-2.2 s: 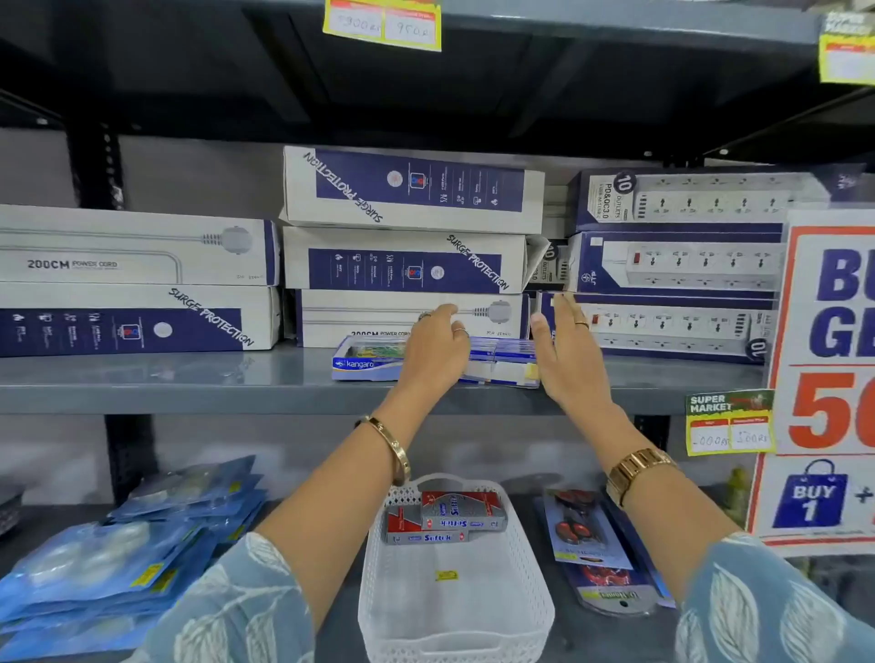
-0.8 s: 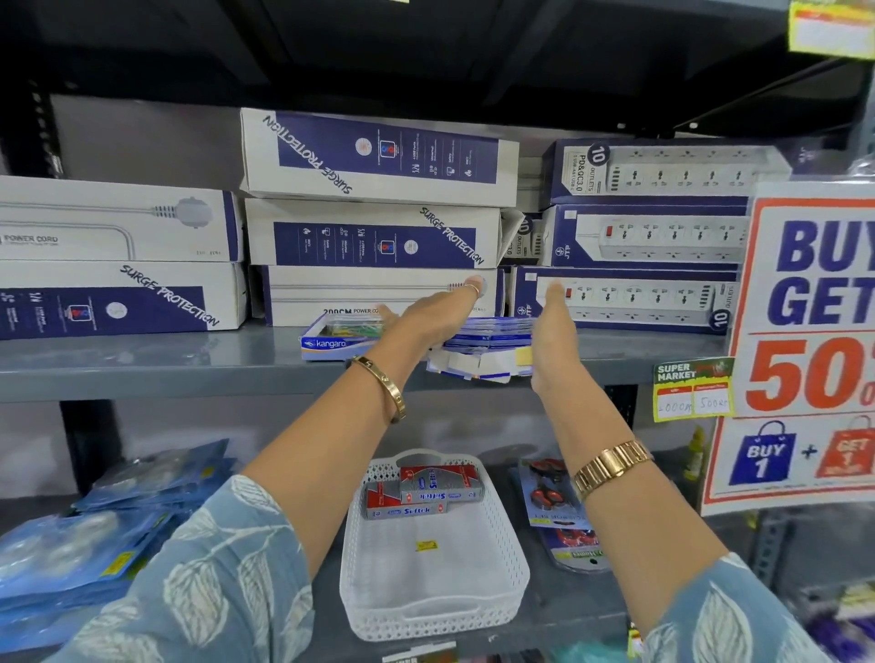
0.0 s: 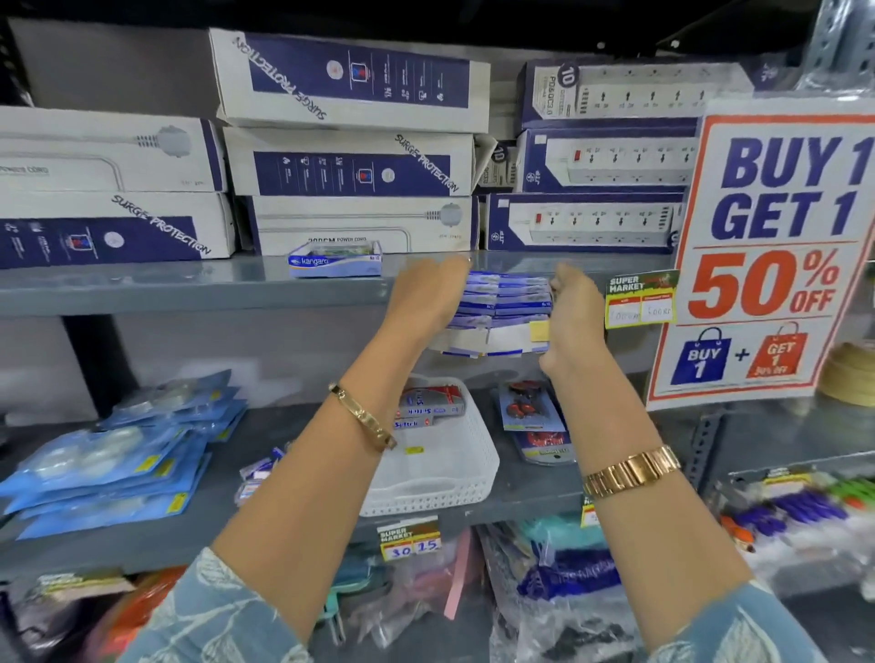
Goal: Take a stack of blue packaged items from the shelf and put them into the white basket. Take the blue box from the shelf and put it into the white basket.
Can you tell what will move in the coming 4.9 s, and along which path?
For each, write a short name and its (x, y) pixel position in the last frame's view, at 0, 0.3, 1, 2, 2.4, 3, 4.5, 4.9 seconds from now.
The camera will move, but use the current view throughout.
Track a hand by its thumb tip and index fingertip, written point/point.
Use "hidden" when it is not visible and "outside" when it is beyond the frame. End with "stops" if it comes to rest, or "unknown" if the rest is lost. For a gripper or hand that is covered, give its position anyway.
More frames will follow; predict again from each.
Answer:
stack of blue staple packs: (498, 314) (478, 371) (435, 422) (447, 460) (444, 453) stops
open blue Kangaro box: (335, 258) (335, 258) (335, 258) (335, 258) (335, 258) (335, 258) (340, 263) (354, 274)
left hand: (458, 263)/(457, 286) (436, 330)/(442, 342) (406, 417)/(413, 414) (421, 456)/(429, 455) (404, 430)/(408, 417) (355, 323)/(348, 297) (317, 223)/(313, 243) (326, 235)/(333, 251)
right hand: (548, 266)/(541, 282) (519, 344)/(507, 349) (461, 408)/(451, 395) (461, 443)/(449, 445) (462, 415)/(458, 398) (426, 337)/(427, 316) (357, 219)/(372, 267) (387, 228)/(382, 264)

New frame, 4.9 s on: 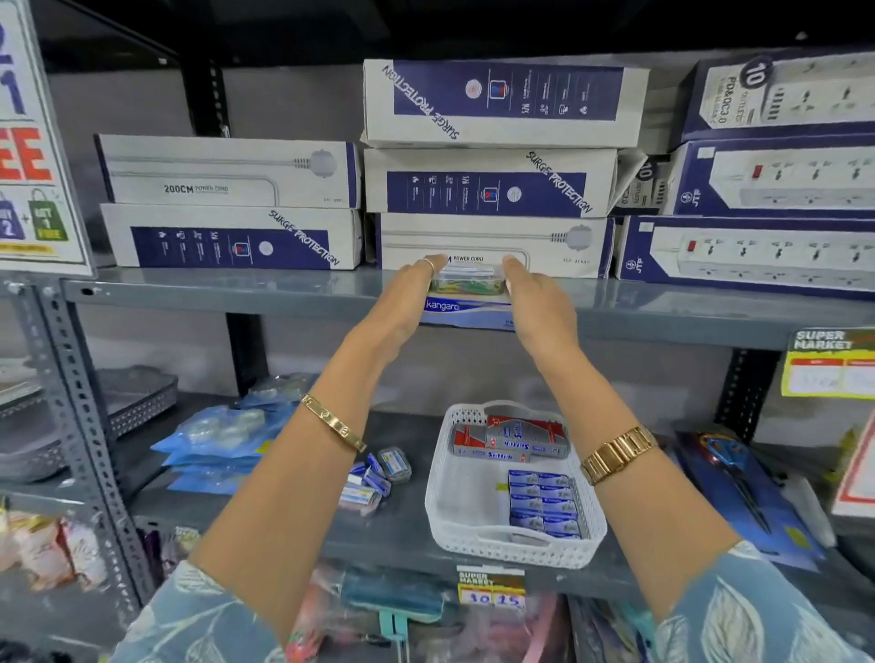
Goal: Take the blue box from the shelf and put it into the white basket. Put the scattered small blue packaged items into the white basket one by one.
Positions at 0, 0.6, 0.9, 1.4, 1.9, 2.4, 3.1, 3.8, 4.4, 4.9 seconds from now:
open blue Kangaro box: (468, 299) (485, 374) (481, 386) (473, 425) (475, 471) (475, 503) stops
small blue staple pack: (377, 483) (377, 483) (377, 483) (377, 483) (377, 483) (377, 483) (377, 483) (377, 483) (373, 476) (400, 454)
left hand: (445, 257)/(449, 273) (459, 321)/(483, 347) (458, 359)/(470, 364) (461, 416)/(468, 415) (464, 476)/(453, 464) (444, 491)/(449, 473) (427, 469)/(436, 451) (354, 507)/(326, 476) (354, 515)/(326, 483) (367, 512)/(328, 484)
right hand: (510, 253)/(498, 290) (547, 345)/(546, 397) (535, 378)/(509, 379) (515, 424)/(506, 399) (507, 482)/(496, 460) (499, 520)/(499, 500) (515, 487)/(501, 477) (392, 472)/(387, 457) (365, 482)/(369, 466) (388, 467)/(388, 442)

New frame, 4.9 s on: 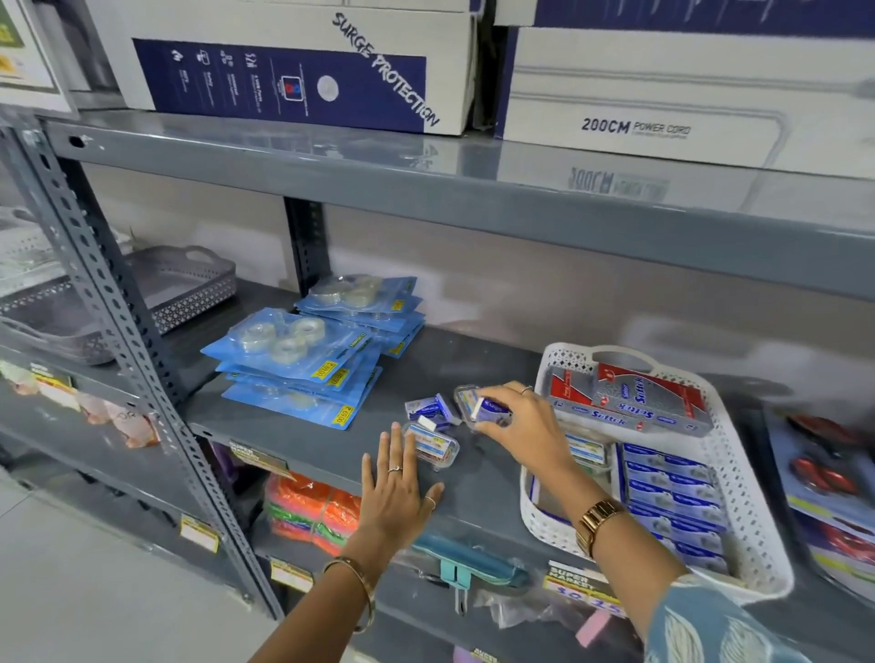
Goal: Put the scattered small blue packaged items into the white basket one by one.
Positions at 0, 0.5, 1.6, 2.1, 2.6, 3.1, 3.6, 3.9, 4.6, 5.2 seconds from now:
small blue staple pack: (492, 407) (646, 467) hidden hidden hidden hidden hidden hidden hidden hidden
small blue staple pack: (429, 418) (429, 418) (429, 418) (429, 418) (428, 415) (470, 394) (648, 438) (704, 505) (719, 527) (703, 533)
left hand: (446, 475)/(399, 425) (513, 505)/(488, 493) (500, 499)/(468, 487) (420, 483)/(394, 443) (412, 472)/(389, 424) (422, 478)/(398, 426) (491, 524)/(468, 473) (505, 507)/(484, 454) (513, 514)/(484, 464) (512, 513)/(487, 466)
right hand: (476, 423)/(478, 390) (641, 489)/(636, 449) (630, 480)/(610, 473) (479, 426)/(473, 415) (420, 424)/(433, 427) (477, 385)/(479, 385) (646, 431)/(639, 426) (708, 499)/(711, 503) (716, 538)/(713, 500) (718, 514)/(703, 506)

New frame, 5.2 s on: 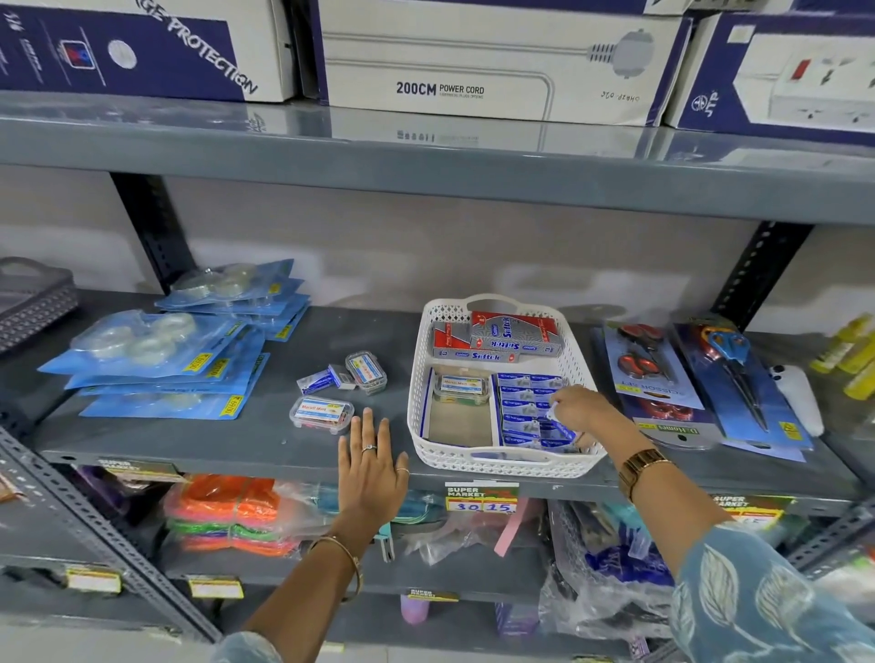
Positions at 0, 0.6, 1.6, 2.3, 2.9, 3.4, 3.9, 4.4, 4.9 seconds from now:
small blue staple pack: (342, 376) (342, 376) (342, 376) (342, 376) (329, 371) (337, 363) (421, 352) (532, 429) (538, 433)
left hand: (403, 449)/(381, 418) (402, 451)/(381, 416) (392, 435)/(369, 438) (313, 425)/(288, 413) (316, 429)/(294, 406) (317, 431)/(291, 408) (367, 467)/(354, 442) (386, 460)/(365, 428) (386, 464)/(364, 427)
right hand: (564, 408)/(557, 407) (574, 414)/(573, 421) (535, 418)/(527, 403) (360, 367)/(361, 365) (333, 376)/(339, 362) (339, 358)/(351, 359) (439, 353)/(428, 346) (536, 418)/(526, 418) (533, 426)/(536, 423)

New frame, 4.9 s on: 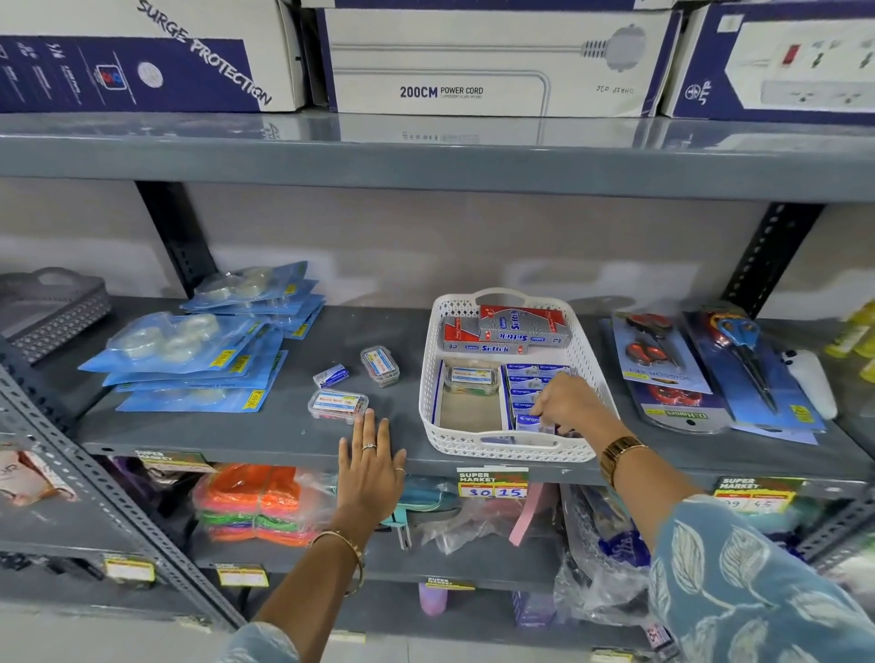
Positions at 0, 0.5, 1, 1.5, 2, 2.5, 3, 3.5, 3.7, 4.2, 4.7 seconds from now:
small blue staple pack: (331, 376) (331, 376) (331, 376) (331, 376) (324, 377) (333, 357) (407, 349) (530, 385) (564, 405) (574, 423) hidden
left hand: (399, 448)/(378, 417) (399, 447)/(380, 416) (364, 442)/(336, 427) (329, 420)/(310, 384) (333, 419)/(310, 380) (331, 418)/(310, 380) (377, 444)/(357, 417) (409, 453)/(392, 444) (409, 439)/(396, 414) (416, 438)/(406, 402) (415, 437)/(403, 405)
right hand: (541, 412)/(544, 410) (528, 415)/(521, 420) (452, 357)/(436, 354) (368, 351)/(353, 348) (333, 369)/(309, 357) (332, 359)/(331, 354) (409, 353)/(407, 337) (530, 384)/(531, 381) (567, 393)/(569, 397) (583, 401)/(588, 391) (577, 403)/(580, 394)

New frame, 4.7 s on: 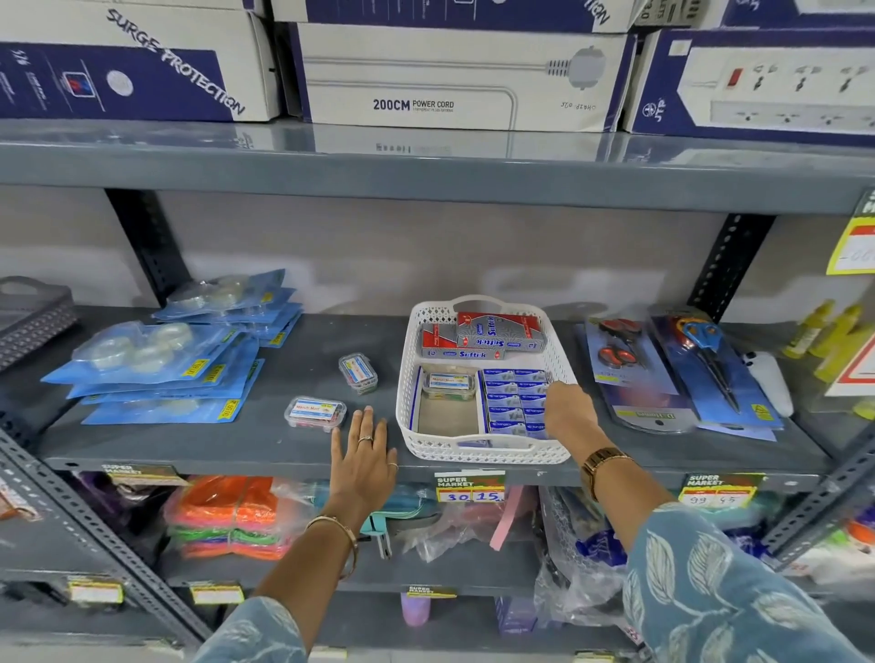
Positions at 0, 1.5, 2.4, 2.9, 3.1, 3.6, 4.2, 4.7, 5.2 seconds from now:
clear plastic case with label: (314, 413) (310, 408) (422, 360) (442, 400) (442, 401) (441, 400) hidden hidden hidden
clear plastic case with label: (358, 372) (358, 372) (358, 372) (358, 372) (358, 372) (358, 372) (357, 373) (348, 388) (355, 360)
left hand: (392, 443)/(381, 412) (296, 423)/(272, 401) (376, 429)/(353, 415) (386, 427)/(366, 398) (386, 425)/(365, 397) (361, 421)/(335, 398) (314, 411)/(286, 388) (317, 412)/(292, 389) (321, 428)/(299, 407)
right hand: (550, 406)/(554, 397) (312, 426)/(328, 402) (413, 376)/(430, 352) (450, 417)/(451, 391) (451, 416)/(449, 393) (425, 361)/(408, 349) (356, 369)/(338, 348) (359, 383)/(336, 366) (356, 368)/(367, 348)

